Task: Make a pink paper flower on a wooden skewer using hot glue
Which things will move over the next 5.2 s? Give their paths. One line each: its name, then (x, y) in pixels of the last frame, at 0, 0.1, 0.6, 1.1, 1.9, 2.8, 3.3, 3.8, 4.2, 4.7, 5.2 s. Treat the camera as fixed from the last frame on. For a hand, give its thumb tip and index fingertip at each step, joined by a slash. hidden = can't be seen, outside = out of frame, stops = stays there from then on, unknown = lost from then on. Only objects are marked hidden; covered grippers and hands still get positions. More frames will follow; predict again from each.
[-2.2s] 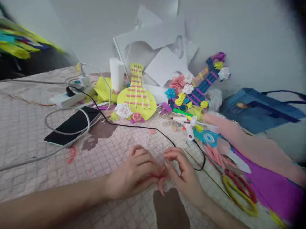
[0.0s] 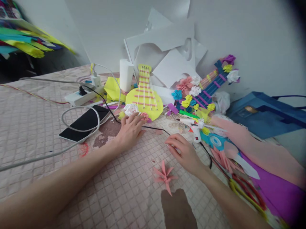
left hand: (143, 130)/(147, 123) (143, 128)/(147, 123) (145, 129)/(148, 125) (146, 130)/(149, 125) (145, 127)/(148, 123) (142, 124)/(142, 124) (143, 124)/(145, 116) (144, 125)/(146, 117) (144, 125)/(144, 117) (142, 123)/(141, 120) (135, 120)/(135, 119)
right hand: (171, 146)/(165, 145) (179, 155)/(172, 153) (193, 169)/(187, 167) (191, 171)/(184, 170) (184, 167)/(179, 168) (184, 169)/(180, 170) (184, 169)/(179, 170) (184, 169)/(179, 170) (184, 169)/(180, 171) (184, 169)/(180, 171) (186, 171)/(181, 171)

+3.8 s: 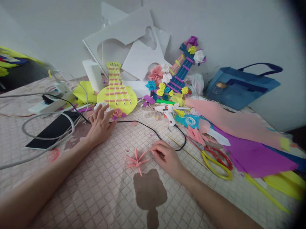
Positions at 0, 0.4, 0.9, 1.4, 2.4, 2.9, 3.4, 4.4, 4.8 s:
pink spiky paper flower: (137, 163) (137, 163) (137, 163) (137, 163) (137, 163) (137, 163) (137, 163) (137, 162) (141, 157)
left hand: (116, 121)/(116, 112) (116, 121)/(115, 113) (112, 119)/(110, 117) (106, 118)/(105, 116) (114, 121)/(114, 114) (113, 119)/(113, 118) (113, 121)/(112, 119) (136, 149)/(135, 150) (136, 159)/(136, 159)
right hand: (155, 152)/(150, 154) (155, 152)/(151, 154) (155, 152)/(151, 155) (157, 153)/(152, 154) (156, 152)/(152, 154) (156, 152)/(152, 155) (156, 152)/(152, 154) (149, 164)/(145, 161) (152, 158)/(148, 160)

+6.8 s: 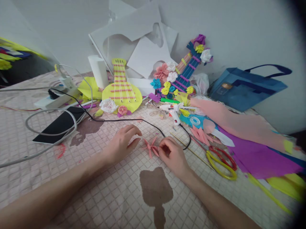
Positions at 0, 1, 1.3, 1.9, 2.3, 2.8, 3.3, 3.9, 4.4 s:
left hand: (138, 138)/(141, 137) (148, 152)/(145, 149) (143, 151)/(149, 150) (147, 152)/(150, 151) (147, 153)/(148, 152) (149, 154)/(149, 152) (148, 153)/(148, 153) stops
right hand: (160, 149)/(161, 152) (158, 159)/(155, 159) (159, 158)/(155, 159) (157, 155)/(153, 155) (153, 155)/(151, 157) (153, 155)/(150, 157) (153, 157)/(150, 157) (153, 156)/(151, 155) (152, 153)/(150, 154)

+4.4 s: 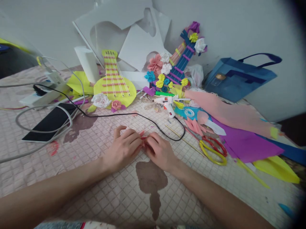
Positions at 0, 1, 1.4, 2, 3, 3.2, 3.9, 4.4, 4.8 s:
wooden skewer: (183, 140) (183, 140) (183, 140) (183, 140) (183, 140) (183, 140) (186, 137) (179, 137) (173, 136)
right hand: (147, 145)/(145, 146) (147, 146)/(145, 148) (147, 145)/(144, 146) (148, 144)/(144, 145) (148, 146)/(145, 145) (162, 134)/(159, 133) (187, 140)/(187, 141) unknown

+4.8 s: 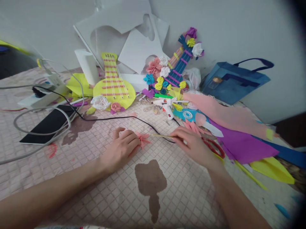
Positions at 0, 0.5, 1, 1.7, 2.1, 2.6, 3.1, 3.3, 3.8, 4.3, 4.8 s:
wooden skewer: (171, 137) (160, 140) (160, 144) (158, 148) stops
left hand: (139, 145)/(139, 147) (139, 145)/(139, 147) (140, 145)/(140, 141) (139, 147)/(139, 149) (140, 147)/(139, 149) (140, 147)/(140, 148) (139, 147)/(138, 148) (140, 146)/(139, 149) (139, 148)/(140, 149) (139, 150)/(139, 150) (135, 145)/(136, 146)
right hand: (174, 139)/(169, 140) (160, 142)/(154, 141) (157, 145)/(152, 145) (150, 149)/(149, 148) (144, 148)/(144, 149) (144, 148)/(143, 149) stops

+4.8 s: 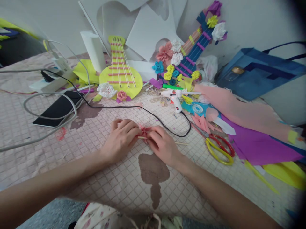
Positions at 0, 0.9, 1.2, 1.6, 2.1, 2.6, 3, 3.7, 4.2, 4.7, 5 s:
pink spiky paper flower: (144, 132) (144, 135) (144, 135) (144, 136) (143, 136) (143, 136) (143, 137) (142, 139) stops
left hand: (140, 135)/(140, 136) (142, 142)/(144, 142) (142, 142)/(143, 143) (140, 141)/(142, 142) (141, 141)/(141, 142) (139, 140)/(139, 142) (139, 139)/(139, 141) (138, 142)/(138, 143) (133, 142)/(138, 144) (131, 143)/(138, 144) (137, 144)/(138, 147)
right hand: (148, 140)/(145, 139) (147, 142)/(143, 142) (147, 143)/(143, 143) (147, 143)/(144, 143) (147, 143)/(143, 143) (148, 143)/(147, 143) (147, 145)/(148, 147) (143, 143)/(144, 144) (143, 144)/(142, 143) (142, 145)/(143, 145) (141, 145)/(142, 146)

